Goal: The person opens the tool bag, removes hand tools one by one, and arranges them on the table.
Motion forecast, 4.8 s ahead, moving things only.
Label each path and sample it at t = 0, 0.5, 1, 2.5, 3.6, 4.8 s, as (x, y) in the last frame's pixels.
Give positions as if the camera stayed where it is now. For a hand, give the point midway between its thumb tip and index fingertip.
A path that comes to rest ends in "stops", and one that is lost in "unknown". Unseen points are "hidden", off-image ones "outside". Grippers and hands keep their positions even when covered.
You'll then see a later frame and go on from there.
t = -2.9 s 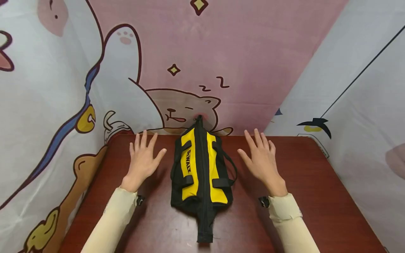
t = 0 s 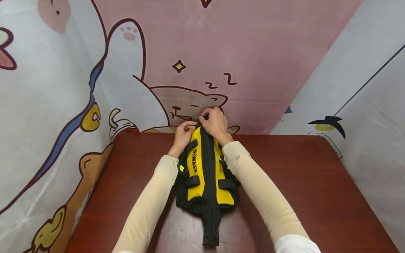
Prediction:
right hand: (205, 117) (209, 114) (210, 112) (212, 128) (216, 150) (218, 190)

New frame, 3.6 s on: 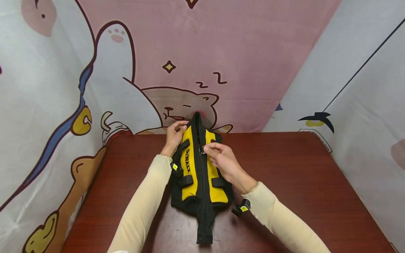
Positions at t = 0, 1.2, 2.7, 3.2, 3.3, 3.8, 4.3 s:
right hand: (208, 149) (211, 188) (218, 182) (208, 179) (208, 179) (214, 179) (224, 179)

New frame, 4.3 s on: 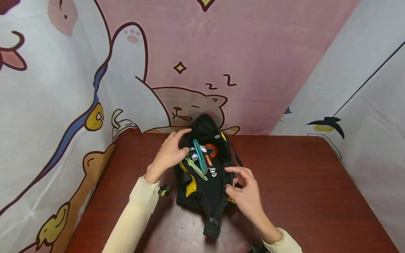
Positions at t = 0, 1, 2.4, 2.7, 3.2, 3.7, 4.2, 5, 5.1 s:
left hand: (194, 139) (183, 141) (185, 145) stops
right hand: (231, 179) (242, 178) (240, 163) (242, 147) (237, 123) (218, 112) (200, 130) (199, 143) (199, 143)

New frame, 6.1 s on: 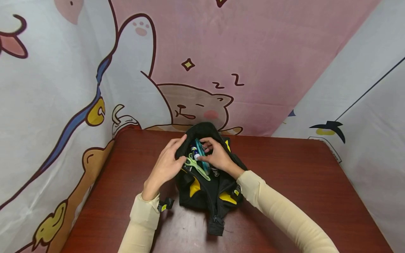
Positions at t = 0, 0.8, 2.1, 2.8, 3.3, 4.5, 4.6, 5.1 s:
teal utility knife: (202, 157) (203, 156) (203, 158) (203, 158) (204, 158) (204, 153) (205, 152) (209, 150)

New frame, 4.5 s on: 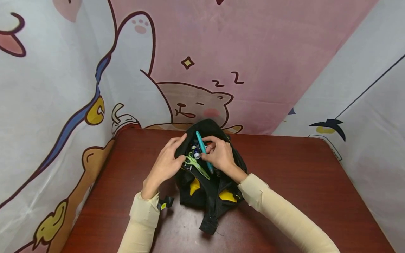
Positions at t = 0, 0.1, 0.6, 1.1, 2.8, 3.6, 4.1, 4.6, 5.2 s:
teal utility knife: (204, 152) (205, 151) (209, 148) (221, 143) (261, 161) (257, 171) (256, 173) stops
right hand: (206, 147) (207, 146) (209, 144) (221, 138) (264, 156) (261, 168) (258, 169) (257, 169) (259, 164)

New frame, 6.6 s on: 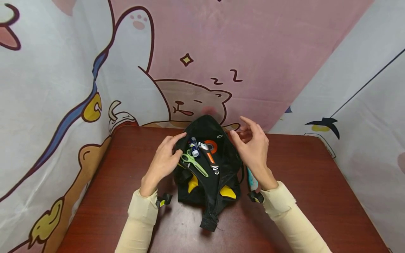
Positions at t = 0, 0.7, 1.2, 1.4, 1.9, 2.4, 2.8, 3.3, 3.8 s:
right hand: (241, 125) (218, 128) (209, 134) (208, 137) (204, 141) (205, 142) (205, 143) (206, 146) (207, 149)

